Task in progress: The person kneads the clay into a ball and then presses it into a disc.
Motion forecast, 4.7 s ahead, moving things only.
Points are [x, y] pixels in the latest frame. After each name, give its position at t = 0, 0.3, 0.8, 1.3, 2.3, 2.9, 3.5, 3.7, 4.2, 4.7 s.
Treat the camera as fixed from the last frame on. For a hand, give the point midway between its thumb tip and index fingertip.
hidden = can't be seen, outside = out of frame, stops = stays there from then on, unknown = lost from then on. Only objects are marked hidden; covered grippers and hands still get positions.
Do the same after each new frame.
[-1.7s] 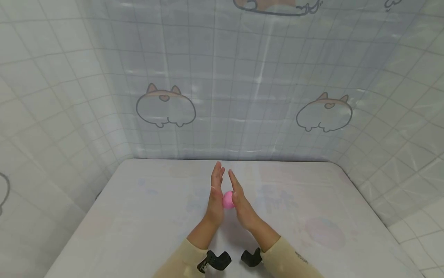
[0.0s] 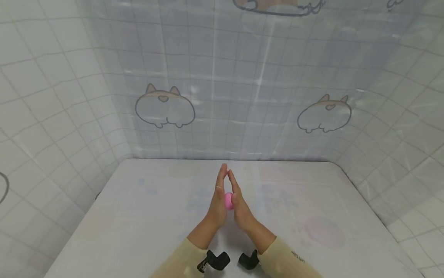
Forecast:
pink clay ball: [229, 201] [228, 201] [233, 201] [236, 201] [228, 205] [239, 202] [239, 202] [237, 201] [235, 202] [239, 203]
left hand: [216, 176] [214, 174] [221, 178] [227, 185] [215, 176] [232, 185] [229, 184] [226, 180] [223, 174] [229, 179]
right hand: [226, 182] [228, 186] [233, 176] [234, 172] [226, 189] [240, 172] [237, 173] [235, 177] [234, 185] [240, 181]

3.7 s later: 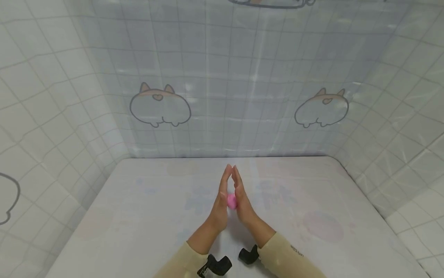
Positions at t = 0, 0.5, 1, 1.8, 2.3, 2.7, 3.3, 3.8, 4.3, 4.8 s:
left hand: [220, 179] [218, 173] [224, 178] [220, 180] [209, 170] [217, 175] [224, 185] [216, 176] [220, 175] [222, 179]
right hand: [231, 176] [228, 184] [234, 180] [229, 170] [221, 184] [226, 183] [233, 170] [227, 182] [226, 185] [230, 170]

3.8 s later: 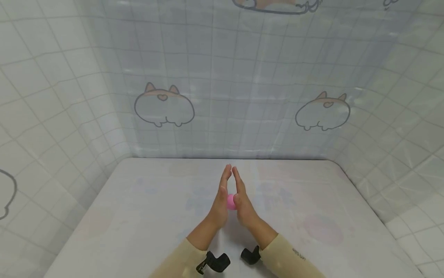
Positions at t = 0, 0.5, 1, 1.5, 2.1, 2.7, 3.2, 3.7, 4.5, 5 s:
right hand: [230, 182] [229, 185] [233, 171] [226, 179] [225, 182] [229, 174] [222, 183] [227, 186] [233, 172] [226, 181]

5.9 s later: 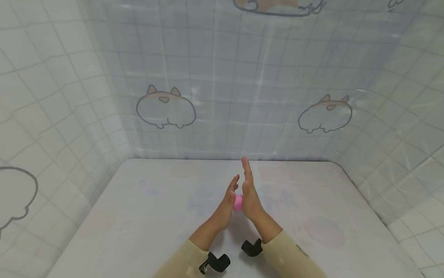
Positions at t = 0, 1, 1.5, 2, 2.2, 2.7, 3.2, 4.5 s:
pink clay ball: [238, 203] [228, 208] [234, 208] [232, 205] [226, 204] [227, 206] [233, 205] [234, 207]
left hand: [230, 183] [214, 174] [227, 184] [220, 180] [213, 173] [216, 176] [226, 184] [226, 184]
right hand: [241, 171] [225, 190] [234, 180] [228, 178] [222, 183] [224, 185] [234, 175] [238, 176]

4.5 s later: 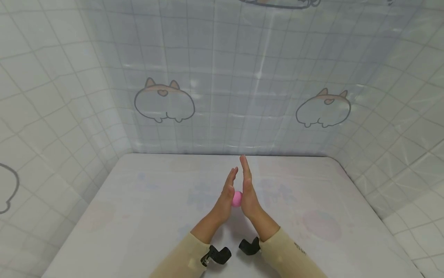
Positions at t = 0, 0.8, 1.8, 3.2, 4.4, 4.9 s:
left hand: [228, 176] [217, 169] [222, 173] [218, 168] [218, 168] [229, 176]
right hand: [240, 168] [231, 180] [231, 173] [230, 177] [231, 178] [241, 165]

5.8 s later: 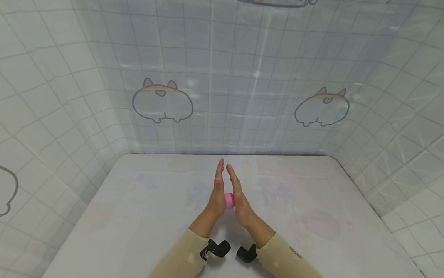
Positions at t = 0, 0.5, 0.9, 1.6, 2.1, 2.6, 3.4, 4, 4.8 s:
left hand: [215, 168] [224, 175] [217, 171] [222, 174] [220, 173] [217, 168] [222, 172] [218, 166] [218, 169]

